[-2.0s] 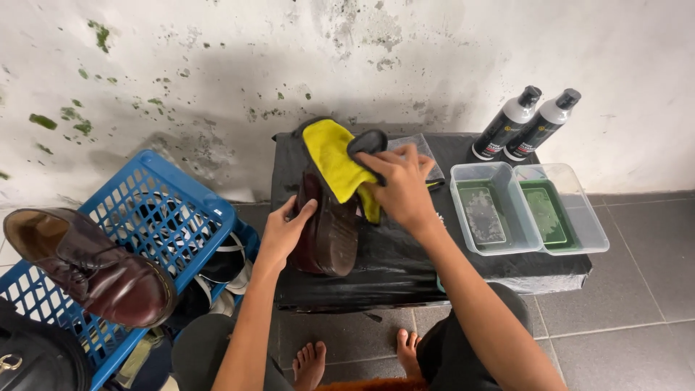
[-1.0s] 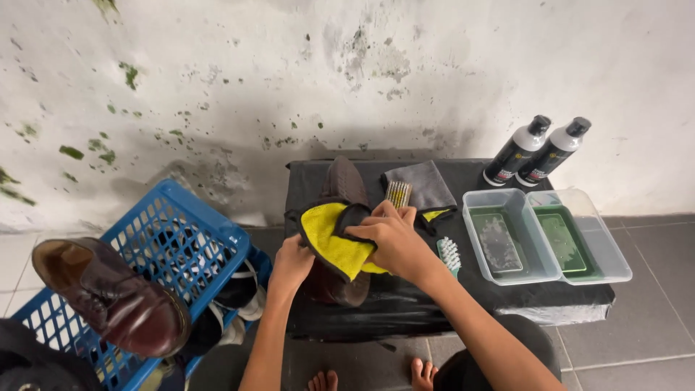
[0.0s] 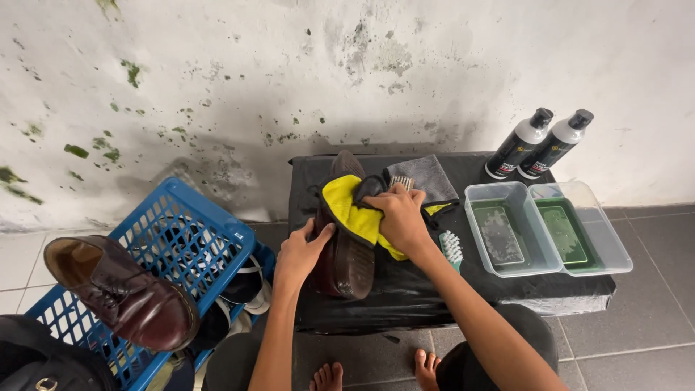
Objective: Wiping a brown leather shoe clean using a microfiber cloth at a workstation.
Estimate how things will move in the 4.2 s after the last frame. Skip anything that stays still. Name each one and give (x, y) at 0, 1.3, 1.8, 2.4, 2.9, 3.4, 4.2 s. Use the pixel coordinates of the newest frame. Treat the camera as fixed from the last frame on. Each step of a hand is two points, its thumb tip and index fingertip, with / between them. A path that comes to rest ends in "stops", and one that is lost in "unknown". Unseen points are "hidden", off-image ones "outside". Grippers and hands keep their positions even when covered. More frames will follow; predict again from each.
yellow and gray microfiber cloth: (355, 210) (379, 270) (364, 239) (355, 244) (354, 216) (359, 215) (364, 187)
left hand: (329, 223)/(309, 222) (332, 222)/(311, 220) (328, 222)/(312, 220) (333, 224)/(321, 231) (335, 220)/(313, 217) (332, 227)/(314, 227) (332, 225)/(313, 223)
right hand: (389, 212)/(366, 203) (371, 243)/(372, 255) (376, 246)/(376, 231) (393, 229)/(359, 214) (385, 236)/(361, 202) (388, 201)/(374, 194) (404, 195)/(384, 174)

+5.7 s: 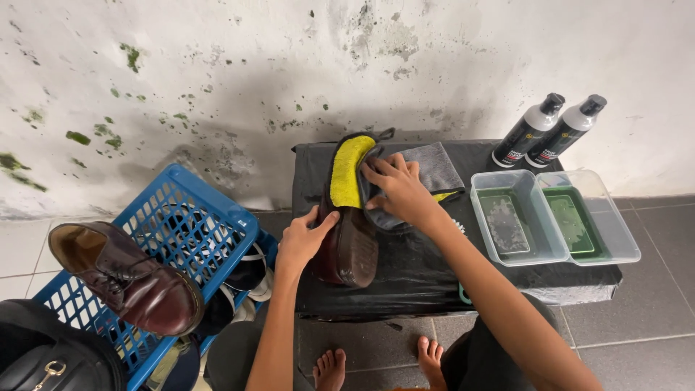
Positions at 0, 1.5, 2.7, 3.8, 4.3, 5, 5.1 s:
yellow and gray microfiber cloth: (358, 174) (366, 183) (367, 182) (369, 205) (366, 198) (350, 210) (351, 214)
right hand: (369, 206)/(359, 167) (364, 188)/(366, 150) (384, 192)/(377, 178) (370, 220)/(377, 211) (384, 219)/(374, 187) (358, 216)/(348, 209) (365, 225)/(352, 215)

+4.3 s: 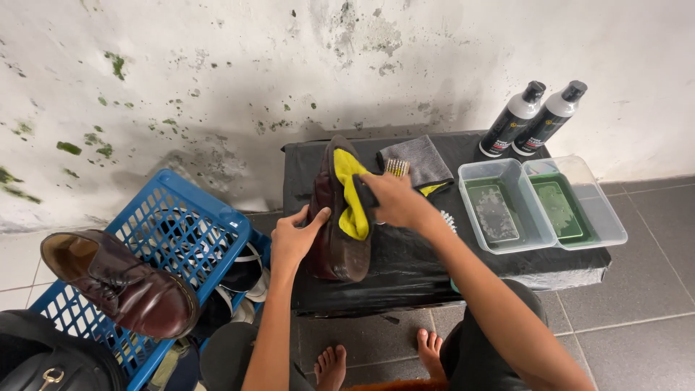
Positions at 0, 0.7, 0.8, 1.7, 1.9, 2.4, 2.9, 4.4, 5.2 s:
yellow and gray microfiber cloth: (354, 193) (337, 206) (339, 210) (348, 184) (350, 190) (347, 177) (340, 203) (352, 216) (347, 205)
right hand: (372, 214)/(361, 183) (345, 212)/(335, 205) (353, 220)/(339, 211) (372, 211)/(351, 178) (365, 223)/(353, 184) (368, 196)/(360, 174) (363, 216)/(351, 198) (378, 230)/(364, 219) (365, 225)/(352, 208)

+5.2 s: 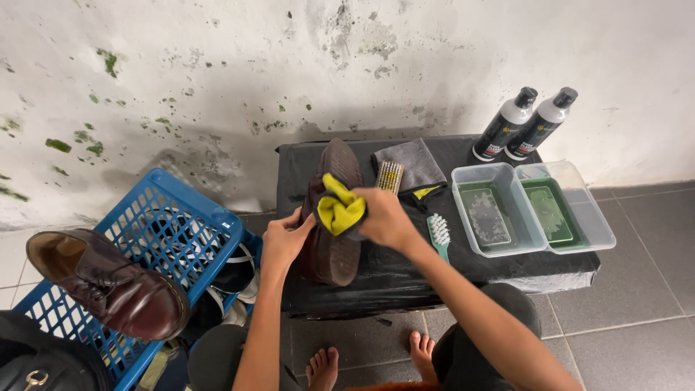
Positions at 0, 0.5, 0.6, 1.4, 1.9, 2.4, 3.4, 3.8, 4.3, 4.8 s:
yellow and gray microfiber cloth: (341, 207) (352, 187) (348, 186) (362, 164) (340, 205) (336, 162) (342, 187) (340, 220) (363, 235) (354, 213)
right hand: (359, 227)/(345, 210) (350, 206)/(347, 177) (349, 204)/(347, 175) (365, 174)/(363, 134) (351, 227)/(336, 192) (352, 171)/(337, 142) (353, 208)/(355, 202) (348, 233)/(332, 201) (394, 245)/(356, 215) (376, 238)/(342, 185)

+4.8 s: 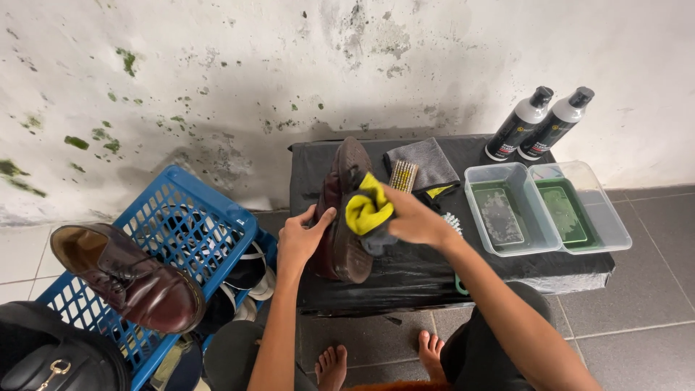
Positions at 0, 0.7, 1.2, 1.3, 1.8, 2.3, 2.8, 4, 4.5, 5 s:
yellow and gray microfiber cloth: (369, 212) (353, 215) (385, 182) (373, 194) (356, 201) (353, 193) (359, 181) (386, 248) (361, 168) (369, 179)
brown leather shoe: (342, 212) (347, 214) (347, 214) (346, 215) (352, 222) (350, 227) (349, 221) (345, 210) (345, 215) (346, 216)
left hand: (332, 210)/(313, 210) (333, 212)/(322, 215) (333, 210)/(317, 208) (331, 214)/(320, 208) (337, 212)/(323, 202) (337, 210)/(321, 201) (333, 209)/(321, 201) (323, 207)/(314, 199) stops
right hand: (391, 236)/(358, 184) (360, 230)/(349, 202) (386, 199)/(386, 166) (382, 217)/(376, 182) (380, 208)/(369, 187) (366, 204)/(366, 183) (378, 203)/(355, 174) (396, 251)/(377, 242) (377, 192)/(373, 155) (380, 190)/(374, 156)

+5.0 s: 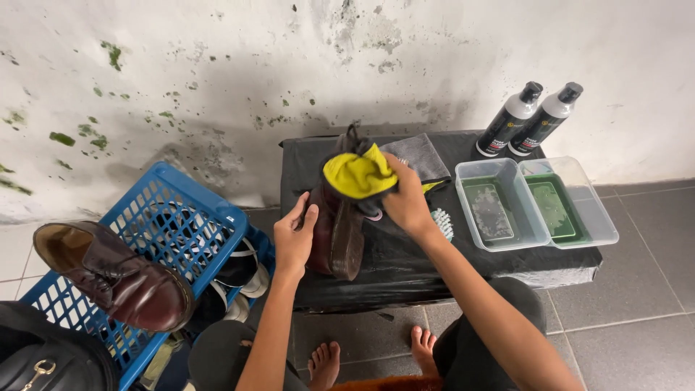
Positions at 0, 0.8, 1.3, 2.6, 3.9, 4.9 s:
yellow and gray microfiber cloth: (359, 174) (347, 187) (365, 189) (341, 165) (349, 192) (342, 203)
right hand: (371, 185)/(365, 151) (357, 213)/(351, 165) (363, 204)/(357, 187) (350, 191)/(355, 158) (350, 209)/(350, 198) (351, 222)/(356, 212)

